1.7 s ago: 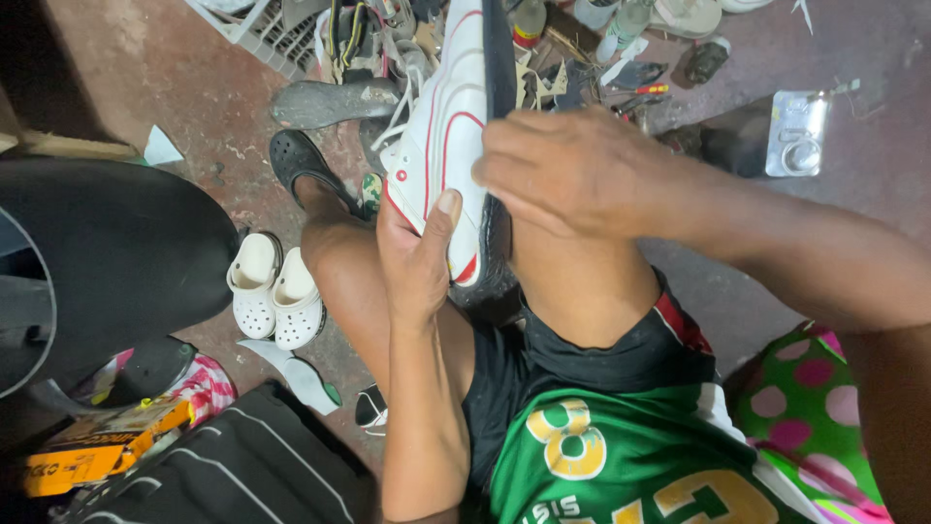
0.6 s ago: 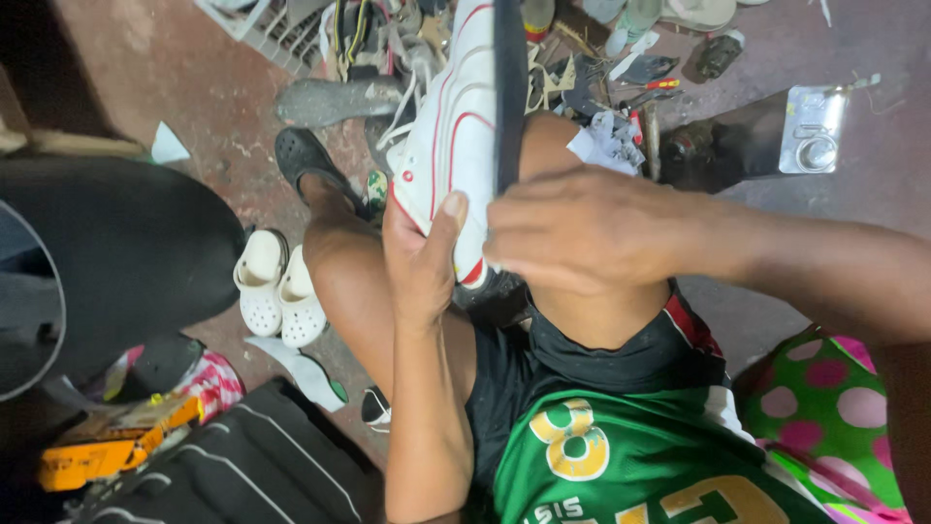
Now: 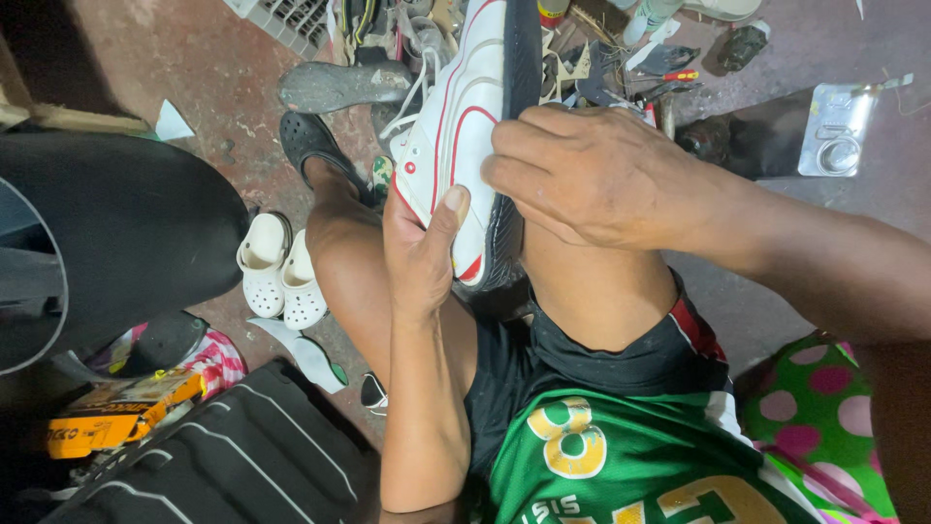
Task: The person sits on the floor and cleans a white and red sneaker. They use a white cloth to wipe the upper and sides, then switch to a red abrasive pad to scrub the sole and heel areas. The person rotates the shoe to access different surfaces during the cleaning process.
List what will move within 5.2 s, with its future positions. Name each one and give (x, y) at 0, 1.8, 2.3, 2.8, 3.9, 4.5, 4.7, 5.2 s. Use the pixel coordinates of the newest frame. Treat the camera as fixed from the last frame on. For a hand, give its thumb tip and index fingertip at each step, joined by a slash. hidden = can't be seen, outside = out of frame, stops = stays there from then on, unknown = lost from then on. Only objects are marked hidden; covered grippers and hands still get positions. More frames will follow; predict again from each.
white and red sneaker: (468, 134) (510, 160) (439, 146) (437, 152) (438, 164) (450, 163) (441, 185) (407, 203)
small white cloth: hidden hidden (501, 172) hidden hidden (522, 196) (545, 192) (595, 206)
left hand: (458, 192)/(442, 147) (528, 141)/(498, 107) (438, 206)/(422, 162) (436, 209)/(416, 162) (402, 209)/(409, 161) (428, 221)/(409, 164) (387, 229)/(400, 178) (328, 224)/(365, 185)
right hand: (521, 205)/(504, 176) (399, 299)/(378, 292) (480, 173)/(467, 155) (483, 233)/(470, 216) (437, 219)/(430, 199) (476, 322)/(460, 312) (559, 195)/(551, 181) (608, 182)/(599, 177)

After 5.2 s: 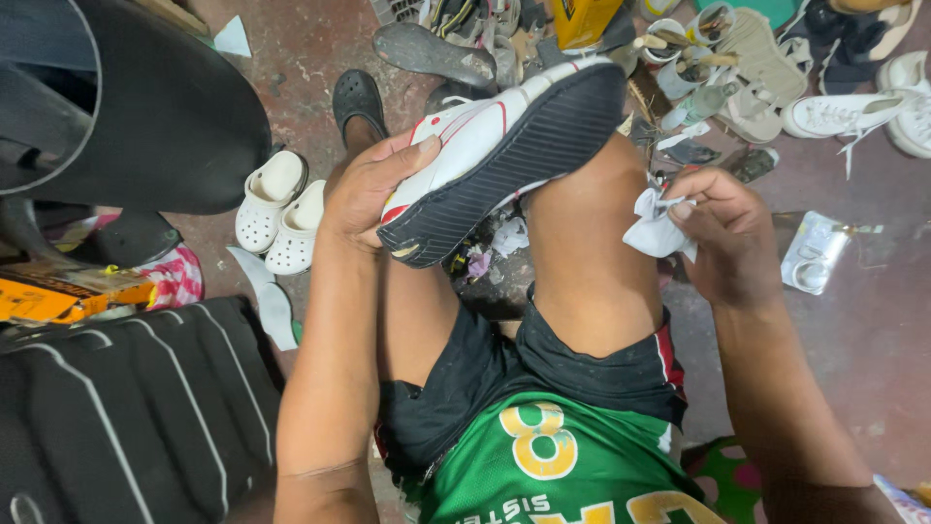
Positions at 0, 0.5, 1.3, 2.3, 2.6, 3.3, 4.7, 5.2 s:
white and red sneaker: (502, 157) (514, 139) (509, 139) (517, 141) (513, 145) (512, 151) (506, 159) (506, 162)
small white cloth: (659, 226) (626, 205) (595, 194) (611, 173) (640, 162) (632, 171) hidden hidden
left hand: (429, 144)/(467, 128) (431, 179)/(482, 158) (507, 204)/(498, 169) (506, 201)/(496, 167) (507, 202)/(496, 165) (508, 202)/(494, 166) (461, 172)/(485, 144) (478, 179)/(490, 148)
right hand: (680, 208)/(673, 201) (605, 200)/(607, 189) (544, 195)/(551, 178) (573, 172)/(577, 153) (551, 206)/(552, 185) (564, 237)/(544, 203) (546, 161)/(530, 138) (552, 162)/(548, 134)

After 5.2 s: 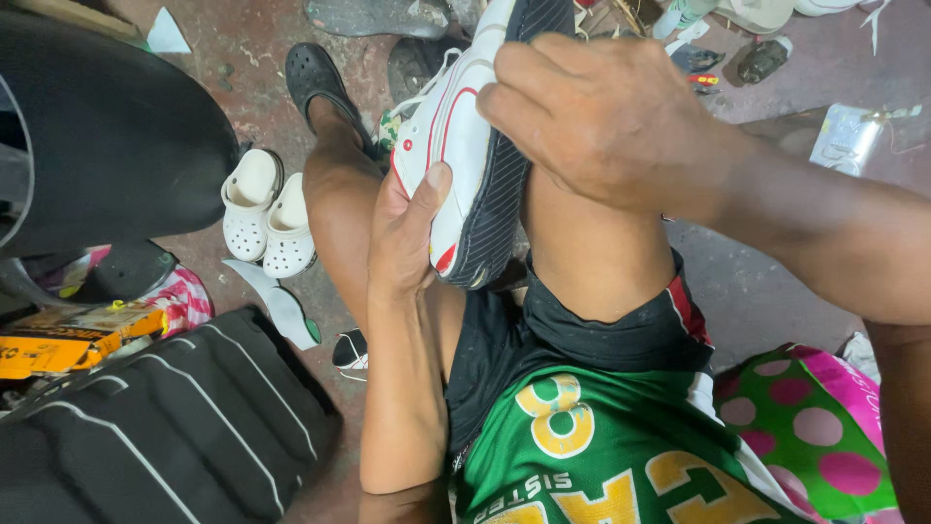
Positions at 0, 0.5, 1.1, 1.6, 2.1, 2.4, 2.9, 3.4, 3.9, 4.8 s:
small white cloth: hidden hidden (557, 112) (620, 93) (622, 103) (533, 194) (577, 155) (621, 115) (623, 118) (626, 124)
left hand: (441, 170)/(449, 128) (449, 166)/(452, 124) (453, 168)/(457, 125) (459, 164)/(457, 123) (462, 168)/(459, 121) (461, 166)/(461, 123) (447, 164)/(453, 122) (461, 165)/(457, 120) stops
right hand: (513, 144)/(502, 115) (502, 169)/(511, 139) (522, 135)/(528, 113) (506, 176)/(511, 158) (509, 198)/(513, 179) (517, 209)/(511, 187) (514, 161)/(504, 131) (517, 226)/(500, 203) (523, 209)/(502, 189) (513, 232)/(497, 209)

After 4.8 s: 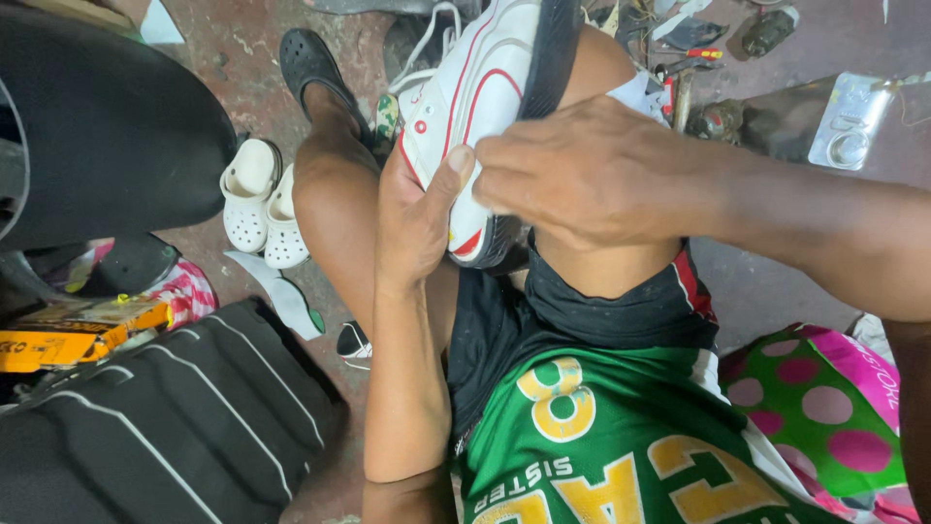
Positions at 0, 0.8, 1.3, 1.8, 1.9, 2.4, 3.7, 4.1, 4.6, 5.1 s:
white and red sneaker: (480, 119) (473, 121) (474, 120) (472, 113) (481, 125) (476, 143) (477, 105) (332, 81) (298, 115) (263, 123)
small white cloth: (634, 93) (637, 83) (638, 77) (512, 217) (585, 143) hidden (612, 123) (625, 139) (614, 136) (610, 130)
left hand: (464, 148)/(457, 98) (457, 148)/(452, 97) (460, 147)/(454, 96) (427, 146)/(447, 110) (422, 152)/(453, 121) (430, 164)/(456, 126) (401, 146)/(420, 101) (275, 129)/(291, 81) (180, 140)/(242, 109) (145, 178)/(222, 122)
right hand: (514, 212)/(497, 188) (530, 152)/(516, 125) (519, 192)/(506, 166) (520, 223)/(506, 210) (541, 147)/(533, 136) (510, 158)/(490, 123) (572, 132)/(574, 115) (642, 100)/(639, 93) (625, 101)/(626, 90) (616, 93)/(624, 87)

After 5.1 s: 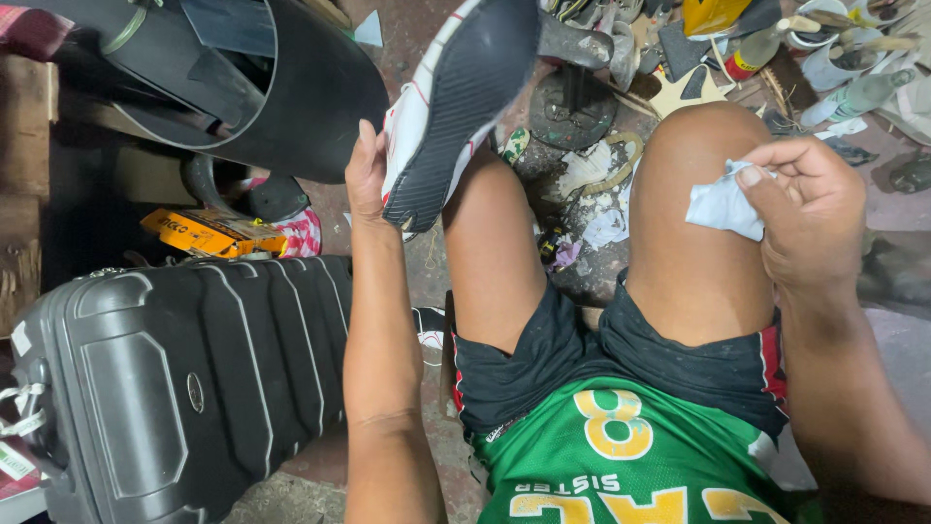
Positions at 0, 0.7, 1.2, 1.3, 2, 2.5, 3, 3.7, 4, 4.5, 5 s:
white and red sneaker: (448, 114) (414, 116) (442, 124) (452, 127) (579, 128) (572, 144) (588, 159) (592, 159) (604, 156) (574, 132) (560, 152)
small white cloth: (727, 204) (726, 205) (727, 201) (729, 204) (656, 192) (685, 190) (647, 177) (670, 228) (731, 199) (719, 216) (716, 220)
left hand: (357, 121)/(419, 104) (358, 155)/(402, 115) (400, 166)/(423, 127) (417, 172)/(430, 128) (554, 163)/(565, 126) (521, 160)/(545, 131) (506, 173)/(541, 150) (495, 188)/(534, 156) (505, 194)/(550, 158) (486, 207)/(526, 118) (509, 243)/(525, 131)
right hand: (743, 175)/(751, 172) (732, 175)/(739, 176) (730, 179)/(736, 180) (729, 178)/(738, 180) (606, 195)/(616, 180) (657, 180)/(666, 167) (605, 183)/(608, 166) (657, 225)/(657, 212) (769, 164)/(771, 160) (745, 192)/(744, 183) (736, 200)/(735, 191)

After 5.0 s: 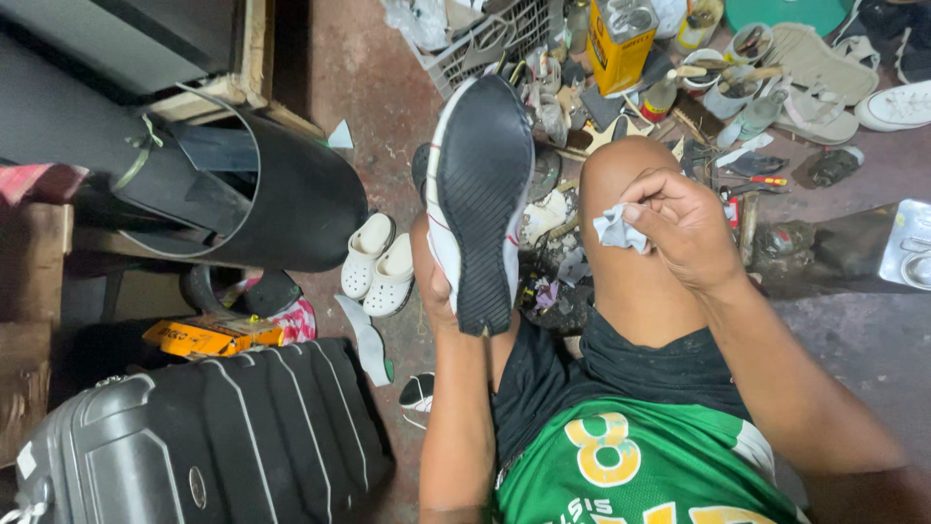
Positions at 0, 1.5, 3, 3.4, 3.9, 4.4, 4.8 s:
white and red sneaker: (480, 201) (580, 256) (440, 179) (445, 226) (440, 225) (520, 212) (580, 210)
small white cloth: (621, 229) (639, 238) (711, 247) (698, 236) (689, 239) (695, 211) (690, 170)
left hand: (453, 277)/(455, 191) (583, 337)/(571, 298) (443, 217)/(429, 208) (447, 212)/(457, 206) (470, 212)/(495, 208) (530, 208)/(565, 215) (519, 180)/(523, 180)
right hand: (630, 210)/(629, 203) (653, 199)/(650, 195) (717, 227)/(714, 227) (702, 224)/(699, 224) (689, 232)/(685, 231) (685, 206)/(675, 172) (596, 255)/(622, 198)

